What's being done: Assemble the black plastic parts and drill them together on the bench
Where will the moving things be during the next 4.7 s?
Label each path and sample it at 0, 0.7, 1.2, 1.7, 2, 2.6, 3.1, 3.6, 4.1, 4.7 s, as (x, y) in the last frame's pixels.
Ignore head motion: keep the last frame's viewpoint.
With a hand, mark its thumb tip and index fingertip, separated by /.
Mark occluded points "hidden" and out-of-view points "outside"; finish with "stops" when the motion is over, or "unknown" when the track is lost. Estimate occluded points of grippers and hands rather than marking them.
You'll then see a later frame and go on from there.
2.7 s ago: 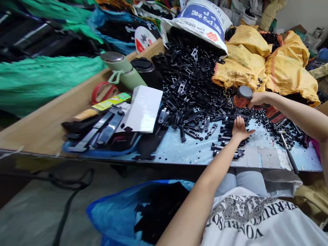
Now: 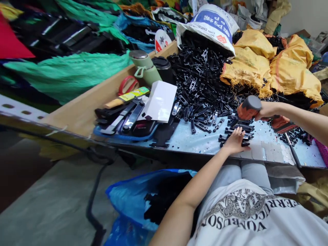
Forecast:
orange and grey cordless drill: (259, 111) (269, 98) (267, 105) (270, 114) (270, 119) (265, 129) (306, 137) (316, 133) stops
left hand: (251, 149)/(246, 131) (243, 149)/(241, 135) (243, 149)/(240, 133) (243, 148)/(239, 133) (243, 147)/(240, 133) (243, 147)/(240, 133) (245, 145)/(244, 140) (243, 144)/(244, 143) (224, 144)/(224, 143) (233, 145)/(235, 149)
right hand: (256, 121)/(254, 118) (265, 109)/(266, 107) (265, 115)/(265, 113) (269, 123)/(269, 122) (268, 128)/(268, 126) (265, 139)/(263, 138) (292, 139)/(291, 135) (302, 127)/(306, 129) (256, 119)/(254, 116) (241, 125)/(239, 114)

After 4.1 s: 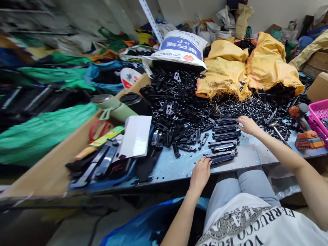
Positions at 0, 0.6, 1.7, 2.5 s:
batch of assembled black plastic parts: (224, 141) (224, 145) outside hidden
left hand: (211, 162)/(212, 160) (219, 161)/(223, 164) outside/(165, 244) (169, 156)/(165, 157)
right hand: (240, 125)/(238, 122) (227, 136)/(224, 124) outside/(173, 225) (215, 122)/(214, 121)

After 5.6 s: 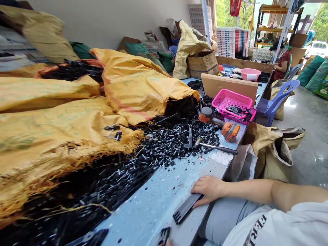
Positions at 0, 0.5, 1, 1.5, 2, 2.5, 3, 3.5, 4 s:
bunch of long black plastic strips: (187, 207) (186, 208) (172, 208) (171, 217) (164, 220) (171, 214) (163, 230) (184, 224) (192, 204)
handful of short black plastic clips: hidden hidden (162, 233) (157, 245) (151, 245) (151, 238) hidden hidden hidden
right hand: (193, 211)/(193, 194) (192, 214)/(191, 197) (171, 220)/(164, 213) (173, 231)/(153, 226) (169, 232)/(148, 229) (169, 224)/(153, 221) (160, 235)/(142, 222) (185, 169)/(178, 169) (199, 186)/(195, 184)

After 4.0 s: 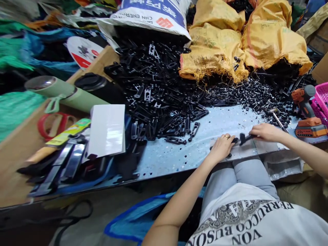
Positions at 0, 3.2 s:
right hand: (254, 135)/(252, 131) (242, 144)/(247, 138)

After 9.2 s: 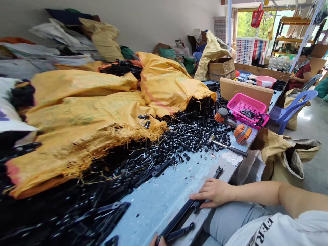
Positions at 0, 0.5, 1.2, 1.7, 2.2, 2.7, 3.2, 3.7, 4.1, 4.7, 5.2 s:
bunch of long black plastic strips: (179, 218) (180, 217) (196, 203) (199, 232) outside (174, 199) (150, 201) stops
bunch of long black plastic strips: hidden hidden hidden hidden hidden hidden hidden hidden hidden (200, 190) (192, 187)
handful of short black plastic clips: hidden hidden hidden hidden hidden hidden hidden hidden outside (137, 230) (171, 217)
right hand: (200, 210)/(190, 197) (203, 209)/(191, 197) (206, 205)/(210, 184) (213, 224)/(218, 197) (210, 236)/(187, 230) (168, 160)/(167, 157) (146, 149)/(148, 150) (164, 151)/(159, 145) (163, 159)/(166, 151) (214, 184)/(207, 178) (191, 194)/(184, 188)

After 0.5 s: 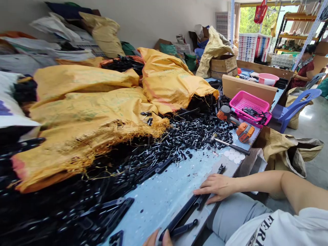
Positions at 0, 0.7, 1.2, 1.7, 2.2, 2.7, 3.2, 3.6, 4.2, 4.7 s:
bunch of long black plastic strips: (182, 214) (198, 201) (202, 230) outside (176, 197) (153, 197) stops
bunch of long black plastic strips: hidden hidden hidden hidden hidden hidden hidden hidden (203, 188) (195, 185)
handful of short black plastic clips: hidden hidden hidden hidden hidden hidden hidden outside (141, 226) (175, 214)
right hand: (206, 207)/(194, 194) (208, 203)/(212, 183) (216, 223)/(221, 196) (215, 235)/(191, 228) (171, 158)/(169, 155) (149, 146)/(151, 147) (167, 148)/(162, 142) (166, 156)/(169, 149) (217, 182)/(210, 177) (194, 192)/(187, 185)

